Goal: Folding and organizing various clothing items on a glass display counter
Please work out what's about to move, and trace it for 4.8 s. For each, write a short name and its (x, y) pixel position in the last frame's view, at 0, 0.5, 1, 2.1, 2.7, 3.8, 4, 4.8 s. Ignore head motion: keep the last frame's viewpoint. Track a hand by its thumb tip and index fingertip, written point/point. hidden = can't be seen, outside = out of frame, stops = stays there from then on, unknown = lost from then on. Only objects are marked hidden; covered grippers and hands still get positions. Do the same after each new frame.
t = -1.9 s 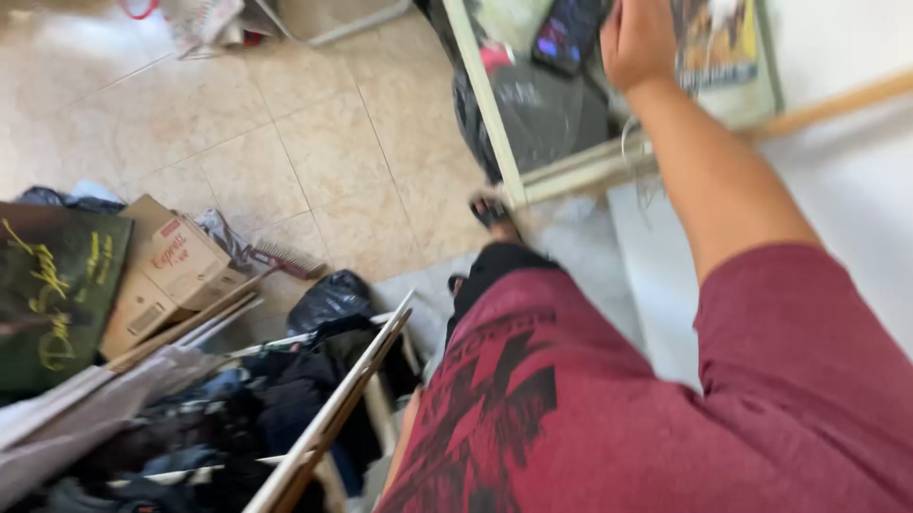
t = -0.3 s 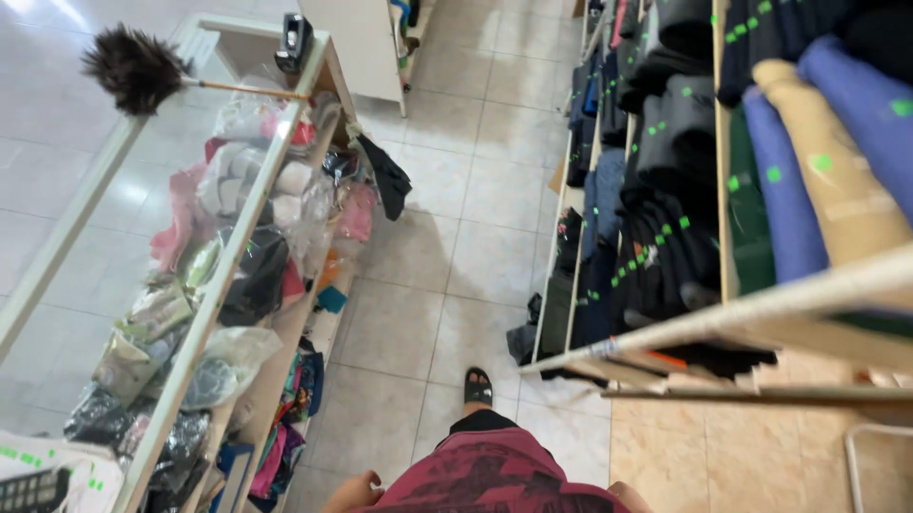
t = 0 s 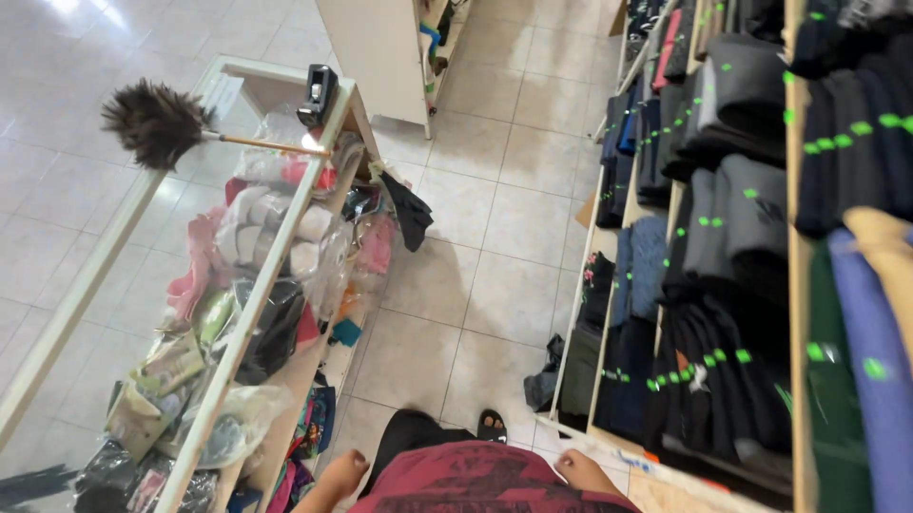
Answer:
left hand: (369, 457)/(363, 459) (390, 255)/(388, 255) (429, 161)/(426, 160) outside outside outside outside outside
right hand: (556, 462)/(558, 463) (502, 365)/(497, 371) (542, 253)/(546, 262) (555, 70)/(555, 84) outside outside outside outside

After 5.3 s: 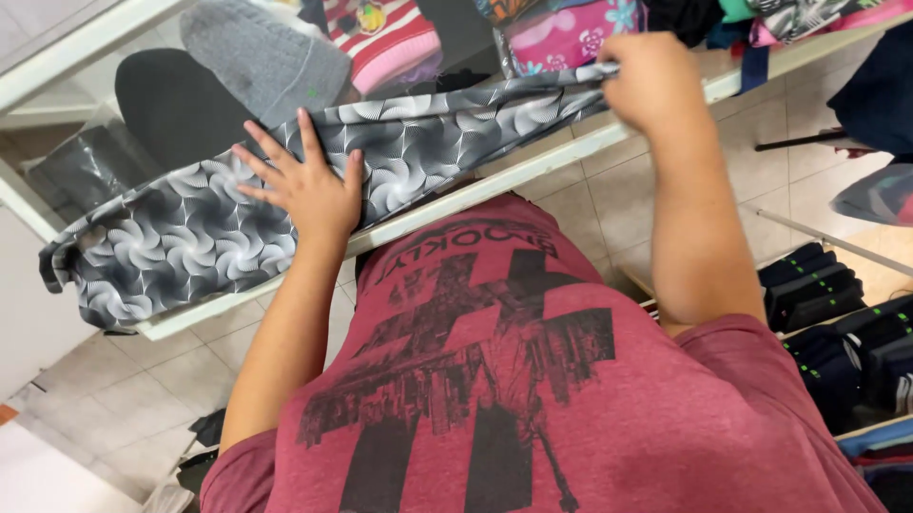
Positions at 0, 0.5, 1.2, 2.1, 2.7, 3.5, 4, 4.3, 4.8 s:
grey swirl-patterned leggings: (335, 171) (345, 169) (357, 170) (280, 211) (157, 261) (202, 225) (143, 253) (59, 304) (118, 269)
left hand: (359, 151)/(300, 112) (349, 189)/(312, 153) (243, 213)/(186, 187) (191, 260)/(143, 244) (185, 281)/(192, 262) (193, 253)/(191, 235) (217, 260)/(220, 242) (165, 296)/(163, 265) (73, 316)/(90, 306)
right hand: (615, 86)/(592, 68) (656, 65)/(654, 18) (664, 53)/(673, 42) (571, 139)/(573, 81) (216, 278)/(219, 254) (381, 179)/(414, 157) (214, 246)/(210, 189) (41, 321)/(22, 273) (129, 328)/(97, 296)

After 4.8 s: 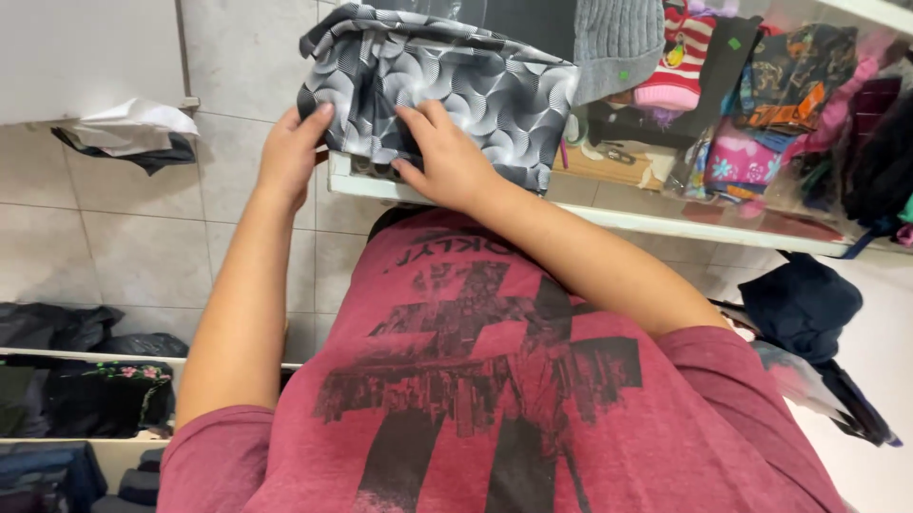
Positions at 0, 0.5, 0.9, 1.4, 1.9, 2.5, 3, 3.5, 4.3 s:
grey swirl-patterned leggings: (442, 97) (428, 81) (424, 82) (435, 99) (510, 107) (500, 114) stops
left hand: (329, 107)/(332, 106) (328, 112)/(289, 60) (325, 126)/(299, 62) (357, 116)/(336, 85) (418, 129)/(406, 89) (444, 149)/(445, 127) (444, 155)/(443, 145) (441, 160)/(440, 162) (438, 181)/(440, 176)
right hand: (397, 161)/(401, 108) (420, 139)/(426, 132) (377, 128)/(373, 92) (397, 174)/(372, 93) (608, 44)/(586, 34) (539, 179)/(566, 149) (543, 197)/(552, 199) (575, 195)/(563, 199) (562, 224)/(563, 211)

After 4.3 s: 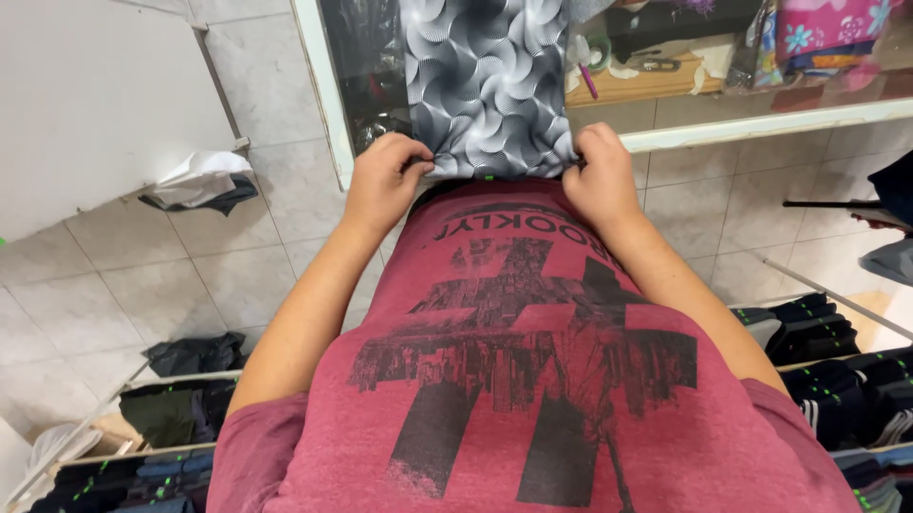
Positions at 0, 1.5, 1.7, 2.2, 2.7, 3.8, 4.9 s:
grey swirl-patterned leggings: (488, 78) (468, 61) (470, 52) (469, 28) stops
left hand: (430, 163)/(428, 158) (469, 168)/(462, 73) (473, 193)/(460, 83) (605, 145)/(607, 67) (776, 139)/(790, 85) outside outside
right hand: (579, 172)/(575, 159) (530, 149)/(506, 99) (574, 180)/(567, 138) (640, 238)/(638, 234) (747, 250)/(741, 248) outside outside

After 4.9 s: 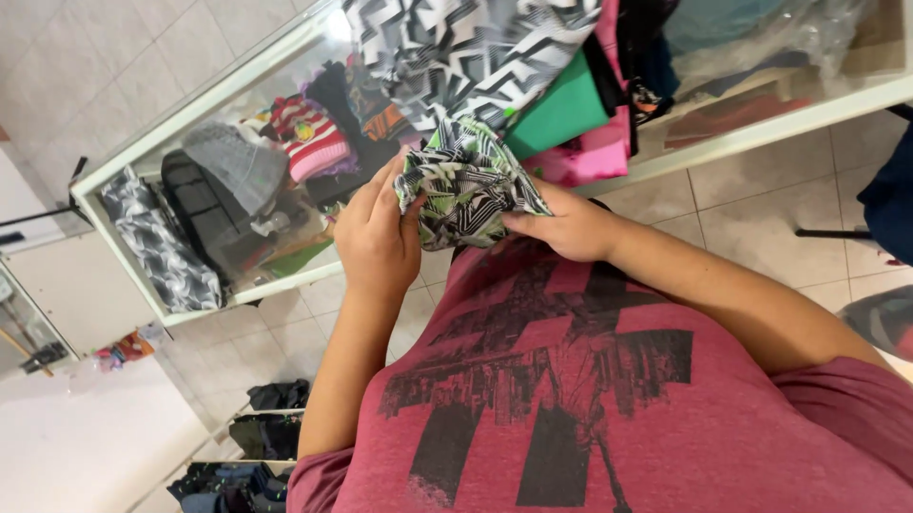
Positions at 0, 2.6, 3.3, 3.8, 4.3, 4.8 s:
green, black and white geometric leggings: (468, 182) (448, 61) (481, 82) (687, 53) (814, 45) (816, 60)
grey and white zigzag leggings: (464, 50) (464, 50) outside outside outside outside
left hand: (419, 194)/(405, 161) (494, 148)/(464, 108) (460, 170)/(467, 145) (654, 171)/(654, 145) (719, 148)/(765, 117) (549, 152)/(521, 84)

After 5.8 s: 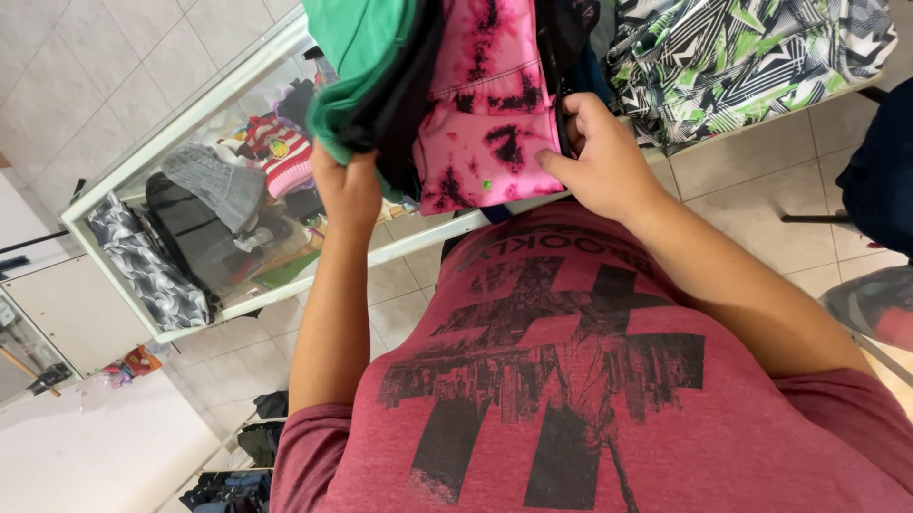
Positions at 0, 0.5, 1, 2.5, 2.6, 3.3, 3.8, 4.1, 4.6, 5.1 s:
folded green and black leggings: (371, 68) (234, 119) (200, 178) (291, 161) stops
pink tie-dye leggings: (488, 103) (488, 103) (459, 93) (455, 206) (463, 210) (413, 308) (247, 226) (219, 283) (259, 230) (253, 204)
black leggings with pink splashes: hidden hidden hidden (467, 112) (461, 106) (501, 83) (491, 104) (499, 114) (847, 153) (582, 180)
left hand: (365, 142)/(356, 109) (210, 179)/(185, 150) (185, 227)/(167, 215) (447, 173)/(436, 170) (447, 171)/(442, 174) (344, 343)/(376, 303) (258, 252)/(269, 218) (231, 287)/(234, 258) (239, 232)/(232, 209) (304, 209)/(269, 175)
right hand: (543, 156)/(556, 118) (523, 118)/(548, 47) (481, 67)/outside (492, 178)/(492, 154) (502, 182)/(507, 140) (529, 77)/(528, 50) (510, 76)/(512, 46) (519, 82)/(535, 44) outside/(892, 118) (645, 196)/(706, 121)

